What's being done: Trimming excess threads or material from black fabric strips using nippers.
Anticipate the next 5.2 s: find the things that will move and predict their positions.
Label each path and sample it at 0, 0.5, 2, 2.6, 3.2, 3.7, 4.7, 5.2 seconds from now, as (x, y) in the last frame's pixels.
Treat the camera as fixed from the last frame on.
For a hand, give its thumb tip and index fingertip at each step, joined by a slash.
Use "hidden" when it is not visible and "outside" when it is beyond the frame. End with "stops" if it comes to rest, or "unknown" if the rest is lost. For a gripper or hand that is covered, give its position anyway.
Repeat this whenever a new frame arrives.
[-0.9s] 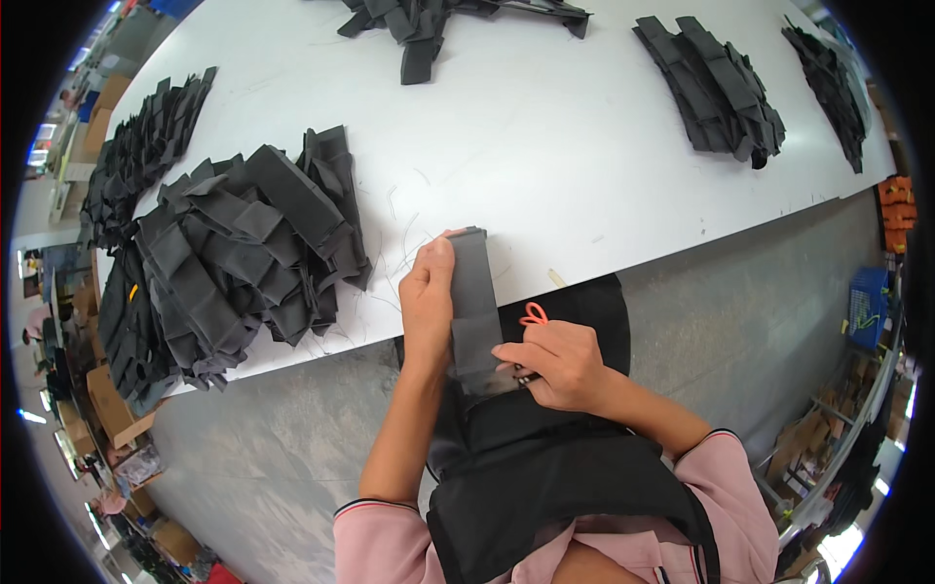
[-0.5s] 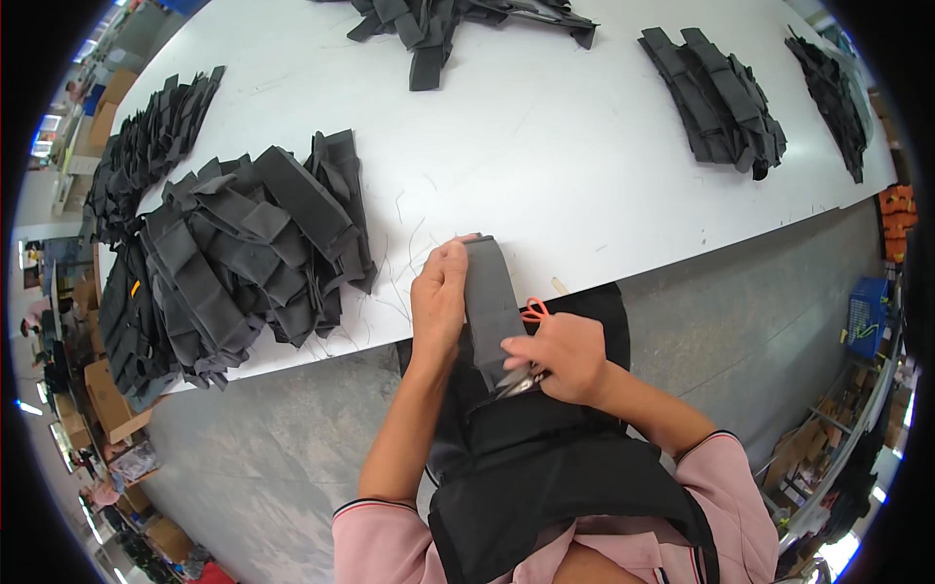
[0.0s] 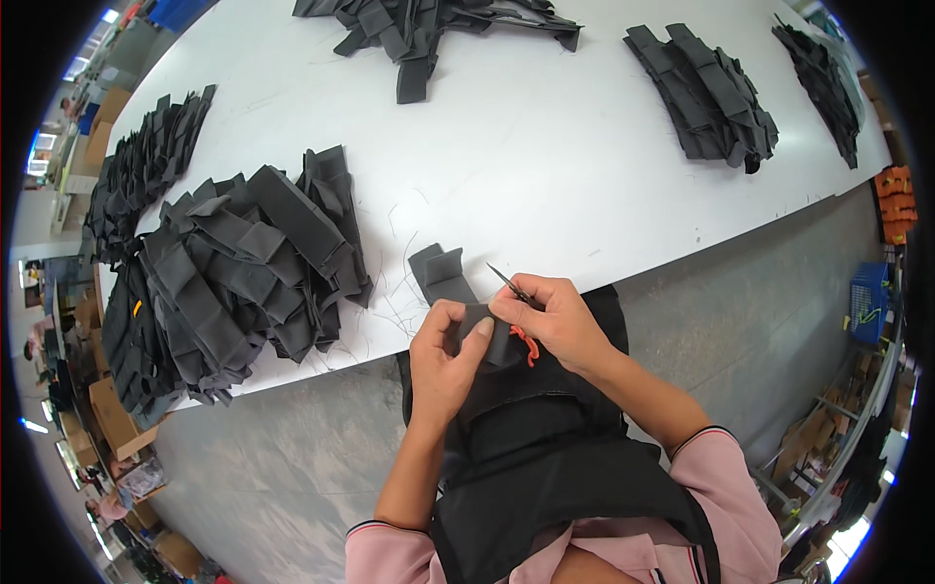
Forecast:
black thread nippers with orange cord: (523, 296) (530, 323) (521, 323) (516, 335) (523, 333) (521, 335) (527, 330) (552, 315)
left hand: (487, 327)/(480, 316) (479, 323)/(478, 315) (497, 324)/(487, 326) (496, 329)/(480, 328) (500, 325)/(483, 331) (500, 332)/(487, 332) (507, 331)/(486, 337) (488, 317)/(481, 328)
right hand: (494, 309)/(497, 313) (536, 332)/(536, 307) (522, 331)/(521, 309) (525, 344)/(526, 318) (519, 338)/(521, 314) (528, 343)/(526, 317) (525, 337)/(523, 315) (545, 330)/(544, 301)

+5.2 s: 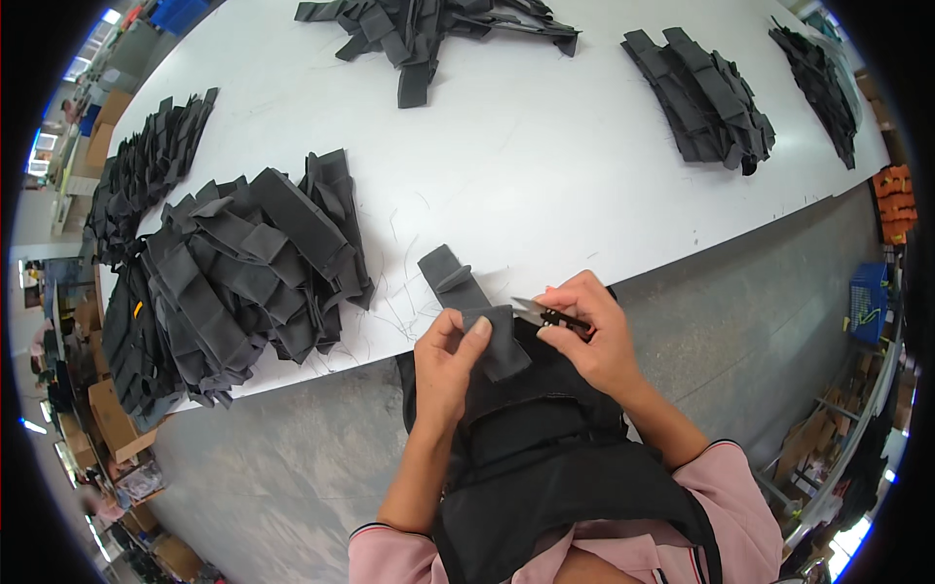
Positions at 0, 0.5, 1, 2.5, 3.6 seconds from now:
black fabric strip: (476, 311) (481, 332) (481, 329) (487, 334) (493, 336)
black thread nippers with orange cord: (549, 315) (485, 275) (537, 337) (528, 356) (522, 355)
left hand: (486, 319)/(479, 330) (472, 312)/(483, 309) (465, 299)/(475, 292) (482, 303)/(493, 307) (488, 303)/(500, 312)
right hand: (542, 330)/(541, 302) (475, 285)/(484, 293) (534, 351)/(534, 327) (529, 367)/(535, 348) (532, 367)/(526, 344)

